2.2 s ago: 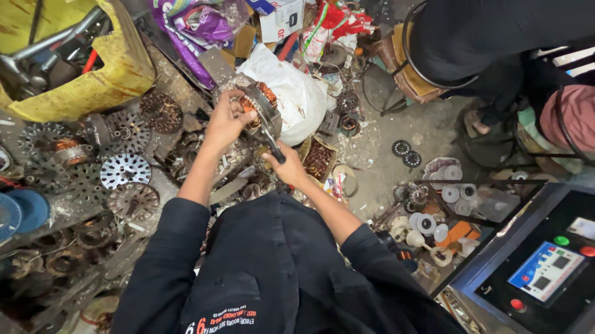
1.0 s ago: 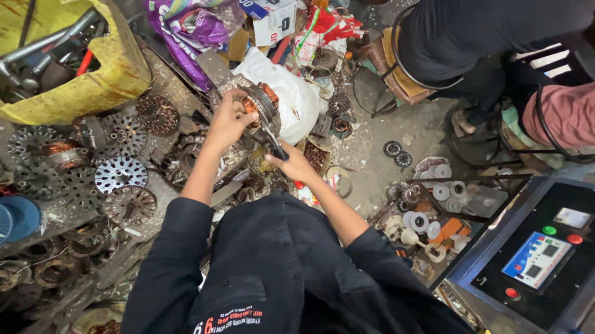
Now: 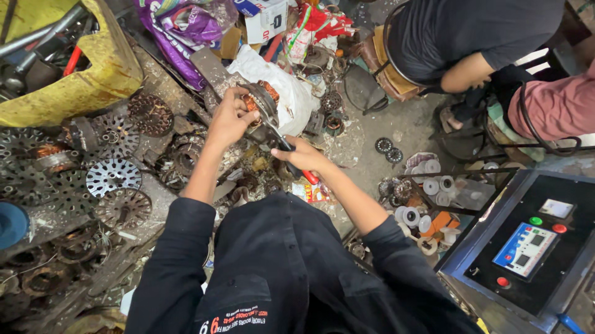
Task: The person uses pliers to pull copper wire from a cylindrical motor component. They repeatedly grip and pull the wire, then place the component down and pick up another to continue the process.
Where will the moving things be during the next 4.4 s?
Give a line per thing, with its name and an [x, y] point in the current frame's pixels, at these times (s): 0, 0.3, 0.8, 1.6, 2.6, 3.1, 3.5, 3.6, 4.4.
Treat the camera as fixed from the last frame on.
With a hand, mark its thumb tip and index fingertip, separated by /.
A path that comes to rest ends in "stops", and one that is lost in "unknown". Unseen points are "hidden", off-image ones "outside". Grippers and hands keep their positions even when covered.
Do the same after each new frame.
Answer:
red and black handled snips: [284, 148] [278, 142] [282, 145] [286, 135] [273, 93] [290, 68] [276, 86] [270, 91] [239, 88]
motor stator with metal end bracket: [260, 103] [260, 103] [260, 103] [258, 96] [258, 121] [267, 95] [263, 106] [263, 112] [245, 116]
left hand: [256, 115]/[245, 94] [257, 115]/[246, 92] [257, 109]/[246, 92] [259, 105]/[248, 86] [247, 131]/[239, 106] [258, 111]/[248, 94] [259, 120]/[256, 110] [256, 116]/[255, 115] [237, 120]/[236, 122]
right hand: [273, 153]/[275, 149] [268, 151]/[277, 149] [272, 153]/[275, 150] [282, 153]/[288, 146] [260, 108]/[267, 109] [277, 97]/[282, 79] [266, 107]/[274, 76] [266, 110]/[267, 82] [252, 116]/[246, 82]

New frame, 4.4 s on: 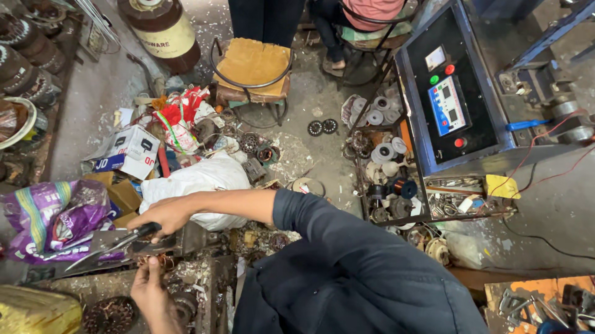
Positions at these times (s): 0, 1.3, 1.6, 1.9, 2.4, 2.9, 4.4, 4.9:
red and black handled snips: [125, 241] [134, 235] [129, 230] [175, 188] [208, 231] [194, 230] [187, 233] [189, 228]
motor stator with metal end bracket: [156, 249] [154, 251] [151, 246] [138, 231] stops
left hand: [152, 259]/[156, 259] [156, 259]/[144, 254] [152, 251]/[142, 248] [136, 245]/[132, 239] [122, 243]/[134, 235] [126, 240]/[137, 237] [126, 247]/[133, 238] [131, 244]/[136, 237]
right hand: [158, 245]/[127, 231] [159, 243]/[139, 233] [155, 238]/[132, 225] [176, 205]/[162, 181] [223, 247]/[210, 233] [204, 245]/[194, 232] [196, 242]/[195, 227] [197, 241]/[198, 228]

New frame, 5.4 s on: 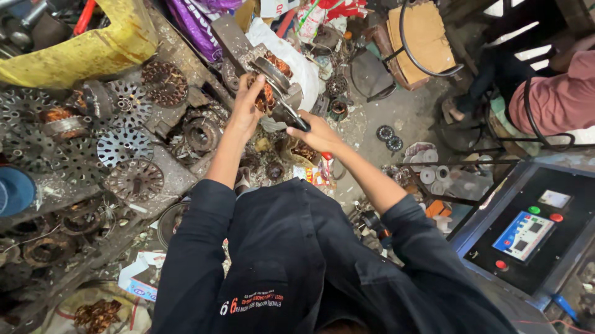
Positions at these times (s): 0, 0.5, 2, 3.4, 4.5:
red and black handled snips: [293, 114] [296, 122] [296, 127] [302, 121] [306, 126]
motor stator with metal end bracket: [271, 74] [276, 77] [283, 80] stops
left hand: [260, 78]/[260, 76] [263, 80]/[263, 74] [276, 86]/[273, 80] [287, 103]/[275, 80] [286, 102]/[276, 84]
right hand: [290, 133]/[295, 124] [288, 131]/[296, 122] [290, 139]/[291, 136] [305, 136]/[308, 122] [301, 143]/[303, 128]

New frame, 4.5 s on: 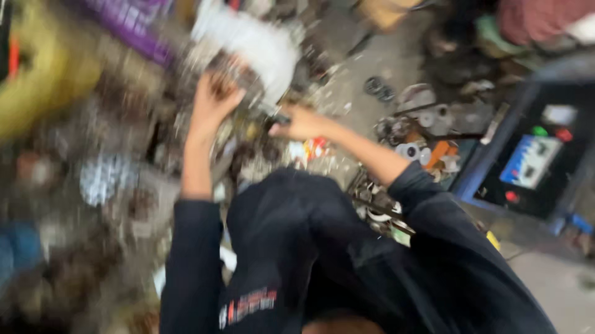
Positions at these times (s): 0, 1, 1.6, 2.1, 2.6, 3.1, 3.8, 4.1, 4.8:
red and black handled snips: [273, 112] [280, 114] [276, 104] [274, 102] [270, 108] [272, 110] [291, 113] [289, 63] [236, 76]
motor stator with metal end bracket: [231, 72] [240, 64] [242, 63] [244, 64] [243, 68] [242, 71] [240, 58] [240, 58] [215, 103]
copper wire coil bundle: [221, 87] [228, 81] [233, 82] [237, 88] [237, 103] [239, 105] [230, 97] [227, 99] [213, 139]
left hand: [241, 95]/[226, 78] [249, 90]/[232, 68] [251, 93]/[232, 68] [251, 98]/[242, 73] [222, 80]/[238, 68] [223, 82]/[238, 78] [219, 78]/[232, 77] [212, 77]/[227, 83] [197, 124]/[211, 108]
right hand: [272, 132]/[272, 114] [272, 124]/[277, 122] [271, 118]/[276, 99] [277, 120]/[280, 101] [284, 126]/[282, 108] [283, 129]/[280, 115] [296, 136]/[295, 118] [278, 94]/[292, 74] [234, 111]/[228, 87]

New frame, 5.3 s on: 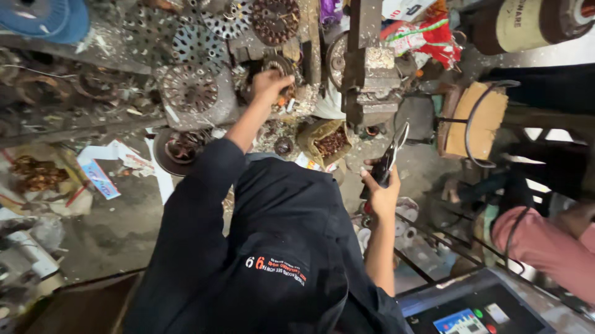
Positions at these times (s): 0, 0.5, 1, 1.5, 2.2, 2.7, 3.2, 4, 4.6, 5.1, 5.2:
red and black handled snips: [385, 163] [390, 169] hidden hidden hidden [334, 233] [335, 257] [348, 224] [331, 232] [335, 241] [339, 235]
motor stator with metal end bracket: [277, 72] [287, 57] [282, 70] stops
motor stator with white markings: hidden hidden hidden hidden hidden hidden hidden [376, 95] [386, 109] [403, 92] [397, 101]
copper wire coil bundle: [284, 96] [288, 86] [215, 169] hidden hidden hidden hidden hidden hidden hidden hidden
left hand: [292, 78]/[288, 76] [288, 65]/[285, 65] [195, 160]/[205, 156] [30, 239]/[30, 253] [161, 86]/[149, 76] [160, 30]/[134, 14] outside [375, 69]/[391, 79] [402, 87]/[406, 96] [410, 109]/[424, 78] [408, 111]/[428, 85]
right hand: [361, 172]/[371, 163] [368, 174]/[380, 163] [343, 227]/[345, 221] [309, 236]/[310, 227] [313, 222]/[316, 215] [323, 241]/[329, 233] [329, 246]/[325, 247] [337, 222]/[332, 224] [328, 236]/[322, 238] [331, 230]/[327, 232] [331, 230]/[330, 230]

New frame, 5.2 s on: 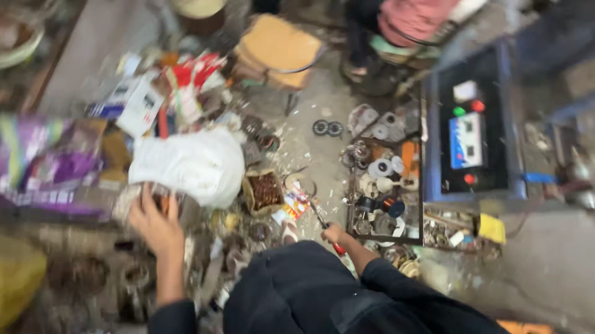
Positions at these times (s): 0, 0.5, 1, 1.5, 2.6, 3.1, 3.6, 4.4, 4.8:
red and black handled snips: [325, 225] [326, 227] [301, 198] [265, 205] [201, 244] [189, 248] [188, 257] [201, 227] [203, 223]
motor stator with white markings: [160, 202] [153, 185] [154, 212] [152, 213] [149, 211] [146, 208] [141, 208] [151, 207] [152, 207]
left hand: [172, 192]/[143, 178] [170, 173]/[159, 175] [157, 207]/[147, 193] [151, 197]/[150, 204] [160, 224]/[151, 216] [158, 220]/[152, 214] [153, 201]/[144, 206] [147, 221]/[152, 219] [149, 220]/[150, 221]
right hand: [317, 235]/[319, 233] [318, 229]/[320, 226] [297, 209]/[296, 201] [268, 224]/[260, 210] [220, 250]/[191, 259] [199, 258]/[186, 262] [195, 269]/[193, 271] [213, 244]/[205, 231] [210, 238]/[204, 231]

